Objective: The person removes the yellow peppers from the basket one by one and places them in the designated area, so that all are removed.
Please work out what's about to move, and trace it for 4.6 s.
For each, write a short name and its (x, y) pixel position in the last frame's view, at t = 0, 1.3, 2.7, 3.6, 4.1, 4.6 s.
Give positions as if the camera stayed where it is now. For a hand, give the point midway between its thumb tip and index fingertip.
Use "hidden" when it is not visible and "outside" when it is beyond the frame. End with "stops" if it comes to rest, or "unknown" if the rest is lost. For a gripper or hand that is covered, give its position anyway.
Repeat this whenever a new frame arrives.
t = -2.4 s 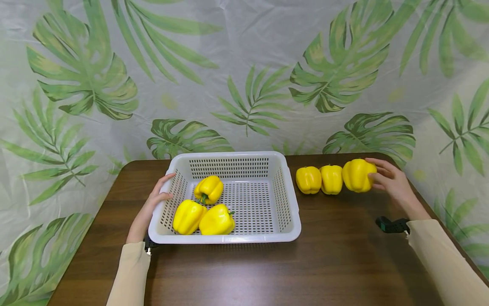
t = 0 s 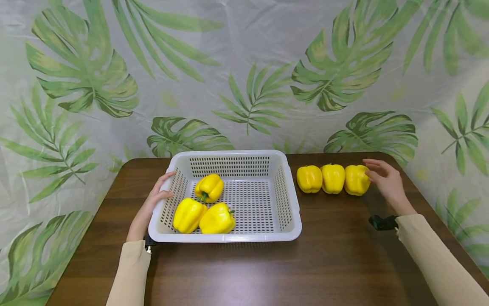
right hand: (366, 164) (302, 166) (247, 182) (229, 204) (225, 210) (221, 210)

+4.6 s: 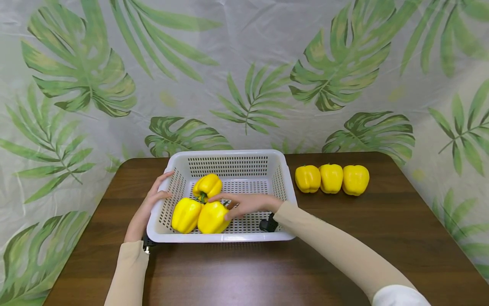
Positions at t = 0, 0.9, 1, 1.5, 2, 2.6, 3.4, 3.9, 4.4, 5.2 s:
yellow bell pepper: (214, 218) (221, 208) (222, 207) (228, 197) (237, 192) (249, 188) (266, 180) (275, 176) (285, 175) (308, 178)
right hand: (220, 210) (222, 196) (223, 194) (231, 184) (239, 181) (253, 175) (271, 167) (282, 165) (293, 162) (316, 165)

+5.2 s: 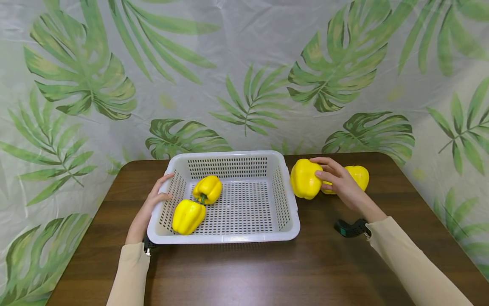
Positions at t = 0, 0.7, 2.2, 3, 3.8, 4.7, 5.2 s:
yellow bell pepper: (306, 178) (313, 195) (317, 209) stops
right hand: (315, 165) (321, 181) (323, 195) (326, 185) (298, 175) (262, 174) (245, 178)

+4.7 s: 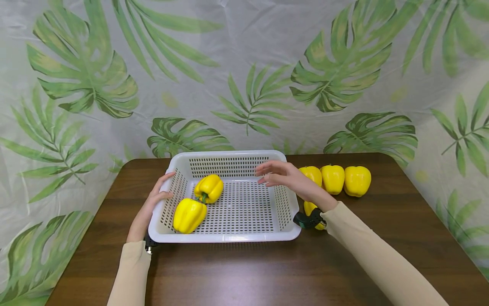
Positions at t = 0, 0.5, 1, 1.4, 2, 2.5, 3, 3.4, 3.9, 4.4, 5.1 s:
yellow bell pepper: (189, 216) (189, 216) (189, 216) (189, 216) (189, 216) (189, 216) (189, 216) (190, 215) (195, 212) (203, 207) (215, 196)
right hand: (263, 173) (246, 177) (231, 185) (220, 193) (208, 205) (201, 210) (199, 210) (198, 208) (202, 204) (209, 197) (222, 187)

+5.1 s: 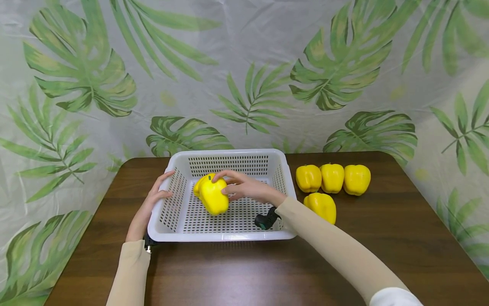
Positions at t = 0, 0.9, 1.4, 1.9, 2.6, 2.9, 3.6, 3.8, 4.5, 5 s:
yellow bell pepper: (214, 195) (233, 190) (242, 185) (255, 182) (271, 178) (279, 178) (297, 179) (303, 180) (324, 183) (338, 188)
right hand: (221, 186) (241, 179) (252, 174) (264, 170) (282, 167) (289, 166) (308, 167) (314, 168) (336, 172) (351, 177)

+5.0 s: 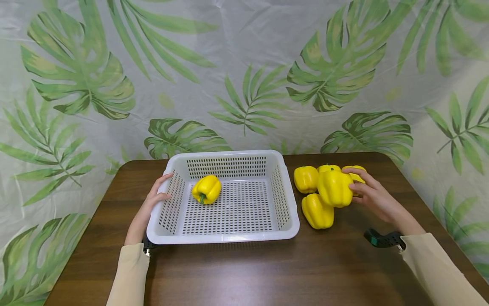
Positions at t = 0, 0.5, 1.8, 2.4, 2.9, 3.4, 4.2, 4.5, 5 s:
yellow bell pepper: (335, 189) (345, 195) (344, 209) stops
right hand: (348, 177) (357, 184) (352, 199) (357, 193) (358, 183) (345, 175) (312, 171) (300, 170) (281, 169)

